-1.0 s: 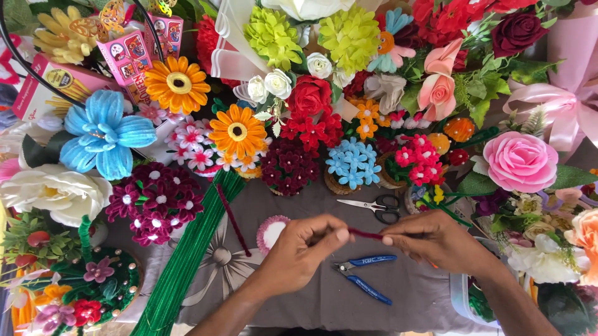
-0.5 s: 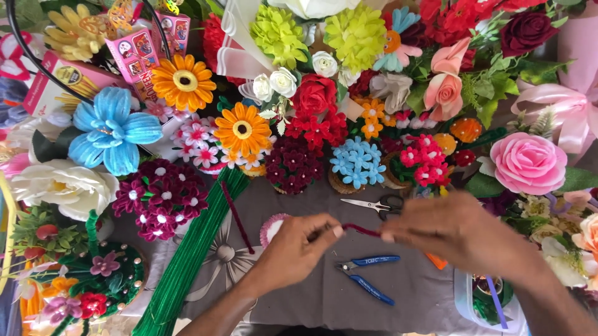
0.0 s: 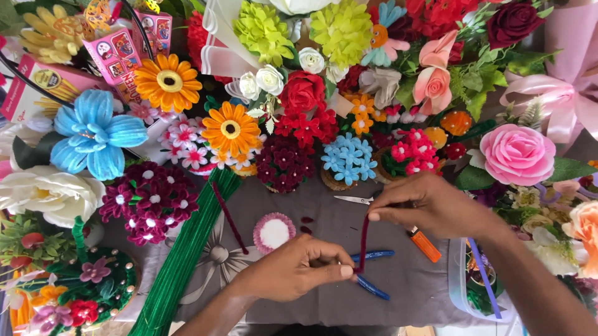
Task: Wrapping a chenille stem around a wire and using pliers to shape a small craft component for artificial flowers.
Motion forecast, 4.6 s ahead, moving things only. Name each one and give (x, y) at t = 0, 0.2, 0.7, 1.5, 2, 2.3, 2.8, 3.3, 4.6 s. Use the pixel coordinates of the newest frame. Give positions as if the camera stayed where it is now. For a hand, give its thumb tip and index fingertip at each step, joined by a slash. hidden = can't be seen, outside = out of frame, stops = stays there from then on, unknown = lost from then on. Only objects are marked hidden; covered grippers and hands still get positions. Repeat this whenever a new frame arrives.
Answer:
maroon chenille stem on thin wire: (363, 243) (354, 228) (359, 238) (355, 230) (363, 244) (347, 219) (359, 221) (359, 230) (355, 228)
left hand: (351, 266)/(356, 276) (333, 233)/(333, 245) (343, 259)/(348, 269) (331, 244)/(337, 250) (339, 267)/(344, 275) (321, 229)/(329, 235) (337, 229)/(348, 228) (342, 238)/(348, 243) (335, 234)/(342, 239)
right hand: (377, 223)/(365, 222) (385, 239)/(370, 234) (375, 220)/(365, 219) (386, 240)/(373, 233) (378, 231)/(366, 230) (377, 244)/(366, 240) (389, 237)/(373, 227) (375, 230)/(365, 232) (376, 238)/(371, 242)

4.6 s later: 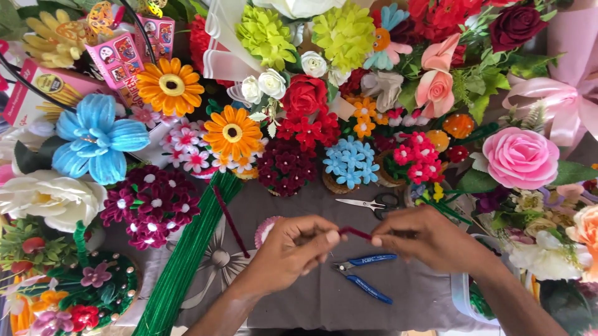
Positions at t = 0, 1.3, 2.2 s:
left hand: (336, 238)/(343, 243) (337, 247)/(345, 253) (343, 235)/(350, 229)
right hand: (377, 242)/(371, 246) (377, 234)/(374, 240) (387, 236)/(379, 238)

